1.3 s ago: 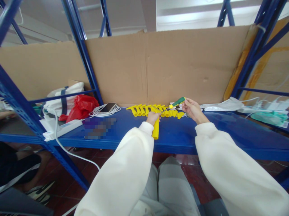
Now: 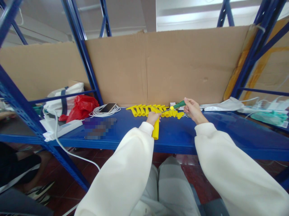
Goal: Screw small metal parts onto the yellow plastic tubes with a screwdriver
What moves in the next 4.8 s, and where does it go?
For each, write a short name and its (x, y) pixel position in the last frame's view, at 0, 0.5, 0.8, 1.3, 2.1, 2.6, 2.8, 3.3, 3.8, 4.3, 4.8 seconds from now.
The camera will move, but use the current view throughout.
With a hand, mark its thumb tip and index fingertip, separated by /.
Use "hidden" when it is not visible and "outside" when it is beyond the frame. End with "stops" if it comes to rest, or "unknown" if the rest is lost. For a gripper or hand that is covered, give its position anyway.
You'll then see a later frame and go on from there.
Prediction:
green and yellow screwdriver: (177, 106) (177, 105) (177, 106) (177, 105) (177, 104) (177, 105) (177, 106) (183, 104) (176, 111) (172, 118) (172, 118)
left hand: (161, 115)/(161, 115) (161, 115)/(161, 115) (161, 115)/(160, 115) (161, 115)/(161, 115) (161, 115)/(161, 115) (161, 115)/(161, 115) (161, 115)/(161, 115) (160, 116)/(160, 116) (158, 114)/(159, 112) (161, 115)/(160, 105) (167, 120)/(169, 111)
right hand: (182, 97)/(185, 101) (181, 97)/(186, 101) (181, 97)/(184, 101) (181, 97)/(186, 101) (180, 98)/(184, 102) (179, 97)/(185, 103) (180, 97)/(186, 103) (187, 94)/(193, 101) (179, 106)/(181, 107) (181, 114)/(181, 113) (188, 116)/(187, 116)

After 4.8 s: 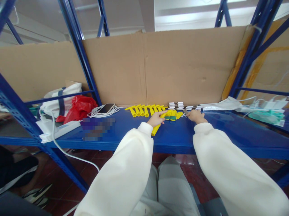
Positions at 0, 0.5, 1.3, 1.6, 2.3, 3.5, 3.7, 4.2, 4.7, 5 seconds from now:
yellow plastic T-shaped tube: (158, 125) (158, 125) (167, 113) (167, 113) (164, 112) (160, 123) stops
left hand: (166, 120)/(168, 111) (163, 120)/(168, 112) (165, 120)/(173, 116) (165, 120)/(172, 115) (163, 118)/(169, 112) (166, 117)/(167, 109) (165, 117)/(166, 109) (167, 115)/(166, 106) (169, 117)/(170, 107) (169, 117)/(170, 107)
right hand: (186, 116)/(186, 116) (182, 119)/(185, 118) (171, 115)/(173, 115) (172, 116)/(173, 116) (185, 116)/(182, 116) (180, 118)/(180, 116) (182, 119)/(180, 117) (173, 112)/(174, 113) (169, 110)/(174, 109) (168, 110)/(173, 109)

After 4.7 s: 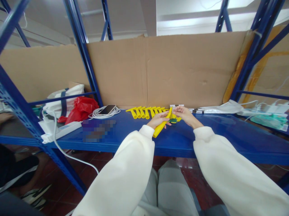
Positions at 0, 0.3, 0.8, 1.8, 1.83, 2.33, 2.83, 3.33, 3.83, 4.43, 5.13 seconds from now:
yellow plastic T-shaped tube: (162, 125) (162, 125) (162, 125) (158, 121) stops
green and yellow screwdriver: (173, 121) (173, 121) (173, 121) (171, 121) (171, 121) (172, 114) (179, 109) (179, 109) (179, 109) (179, 110) (178, 107)
left hand: (170, 120)/(171, 109) (170, 119)/(170, 109) (171, 119)/(171, 108) (163, 114)/(157, 107) (163, 114)/(157, 107) (163, 115)/(157, 108) (162, 117)/(158, 111) (162, 118)/(158, 111) (164, 118)/(158, 110) (163, 117)/(159, 110) (161, 115)/(156, 108)
right hand: (170, 112)/(175, 111) (169, 112)/(174, 111) (170, 111)/(174, 110) (173, 124)/(170, 120) (173, 124)/(171, 121) (171, 109)/(175, 112) (183, 101)/(184, 107) (184, 100)/(185, 106) (184, 100)/(185, 106) (182, 104)/(183, 108) (184, 102)/(182, 106)

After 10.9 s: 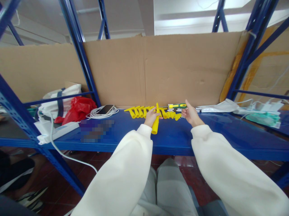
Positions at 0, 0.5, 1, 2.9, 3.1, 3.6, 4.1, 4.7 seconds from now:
green and yellow screwdriver: (177, 106) (176, 104) (176, 105) (170, 119) stops
left hand: (160, 114)/(156, 106) (160, 114)/(156, 106) (160, 114)/(156, 105) (158, 115)/(155, 110) (156, 113)/(156, 109) (153, 112)/(155, 109) (154, 113)/(157, 110) (161, 112)/(163, 111)
right hand: (183, 95)/(185, 105) (180, 97)/(183, 104) (180, 97)/(183, 104) (175, 117)/(174, 119) (175, 117)/(174, 118) (175, 117)/(174, 119) (196, 111)/(197, 109) (194, 110)/(195, 110)

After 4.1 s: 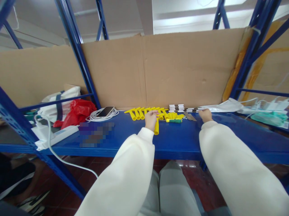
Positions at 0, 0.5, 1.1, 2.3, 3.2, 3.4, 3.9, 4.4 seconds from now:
yellow plastic T-shaped tube: (157, 125) (157, 125) (157, 125) (157, 125) (157, 125) (157, 125) (158, 123) (153, 116)
black and white card sleeve: (199, 110) (199, 110) (194, 110) (160, 108) (160, 107) (161, 104) (164, 105) (167, 108)
left hand: (155, 114)/(158, 110) (162, 113)/(164, 111) (161, 112)/(163, 111) (158, 109)/(156, 108) (154, 111)/(155, 109) (149, 111)/(150, 109) (159, 117)/(156, 114) (148, 111)/(146, 109)
right hand: (198, 111)/(199, 109) (196, 110)/(197, 110) (195, 110)/(199, 109) (164, 108)/(165, 104) (162, 109)/(166, 107) (163, 108)/(169, 108) (166, 105)/(172, 107) (169, 105)/(175, 107)

